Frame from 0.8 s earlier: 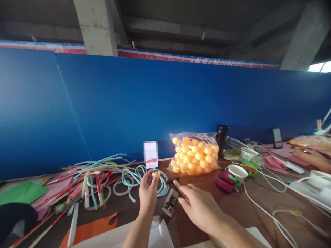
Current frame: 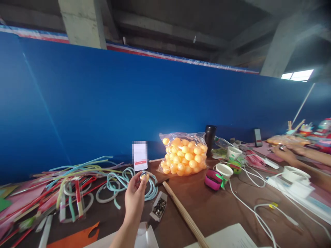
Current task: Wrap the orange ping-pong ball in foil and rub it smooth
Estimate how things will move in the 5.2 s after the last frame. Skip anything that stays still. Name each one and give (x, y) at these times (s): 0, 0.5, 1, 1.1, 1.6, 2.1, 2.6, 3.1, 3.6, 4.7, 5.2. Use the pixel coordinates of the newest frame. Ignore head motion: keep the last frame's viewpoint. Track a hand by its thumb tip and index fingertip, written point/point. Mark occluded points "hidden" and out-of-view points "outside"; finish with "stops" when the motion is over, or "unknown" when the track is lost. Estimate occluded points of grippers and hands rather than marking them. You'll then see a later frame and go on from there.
orange ball studded with metal tacks: (145, 176) (145, 176) (143, 176) (143, 176) (143, 177) (144, 176) (144, 176) (148, 177) (147, 177) (149, 177) (152, 179)
left hand: (146, 175)/(142, 172) (146, 176)/(142, 172) (144, 176)/(141, 172) (144, 176)/(141, 173) (143, 175)/(141, 173) (144, 175)/(141, 172) (144, 175)/(142, 172) (148, 176)/(145, 172) (149, 176)/(146, 173) (147, 177)/(147, 175) (149, 177)/(148, 175)

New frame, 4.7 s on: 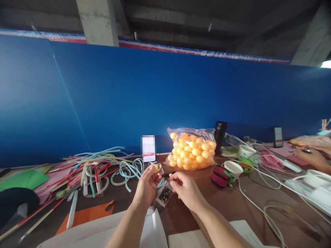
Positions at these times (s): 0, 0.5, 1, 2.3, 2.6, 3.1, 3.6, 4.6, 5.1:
orange ball studded with metal tacks: (156, 167) (159, 170) (159, 170) (160, 170) (159, 170) (159, 170) (160, 168) (167, 170) (168, 170)
left hand: (154, 167)/(155, 166) (156, 168)/(156, 166) (156, 168)/(157, 167) (158, 169)/(158, 167) (158, 168)/(158, 167) (157, 168)/(156, 167) (156, 169)/(159, 163) (164, 172)/(167, 166) (166, 173)/(167, 165)
right hand: (172, 181)/(169, 182) (166, 197)/(162, 191) (166, 196)/(162, 188) (164, 196)/(160, 192) (166, 192)/(160, 188) (165, 180)/(167, 184) (173, 174)/(173, 176) stops

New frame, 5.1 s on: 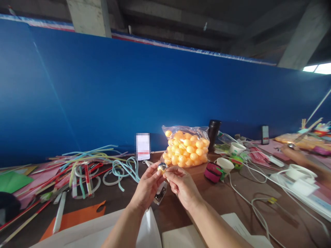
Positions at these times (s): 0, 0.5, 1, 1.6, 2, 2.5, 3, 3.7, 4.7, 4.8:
orange ball studded with metal tacks: (162, 168) (163, 168) (163, 168) (162, 168) (162, 168) (163, 168) (163, 169) (161, 168) (153, 165) (152, 164)
small hammer with wooden handle: (189, 216) (189, 216) (189, 216) (189, 216) (189, 216) (189, 216) (189, 216) (189, 216) (177, 182) (179, 180)
left hand: (160, 171)/(161, 163) (161, 171)/(161, 162) (161, 171)/(160, 162) (161, 171)/(161, 162) (161, 171)/(161, 162) (162, 172)/(161, 163) (162, 172)/(161, 164) (159, 170)/(159, 163) (151, 167)/(151, 163) (150, 166)/(150, 163)
right hand: (166, 172)/(168, 172) (166, 173)/(168, 173) (167, 172)/(168, 172) (167, 172)/(168, 173) (167, 172)/(169, 174) (167, 171)/(168, 174) (167, 171)/(169, 175) (170, 167)/(171, 168) (179, 185)/(178, 195) (180, 181)/(178, 194)

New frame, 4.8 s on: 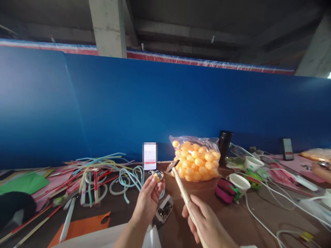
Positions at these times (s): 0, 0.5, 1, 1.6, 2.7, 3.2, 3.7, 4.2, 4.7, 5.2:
small hammer with wooden handle: (186, 198) (179, 200) (180, 200) stops
right hand: (187, 198)/(185, 214) (183, 213)/(186, 229) (182, 213)/(185, 227) (183, 208)/(186, 226) (183, 209)/(184, 225) stops

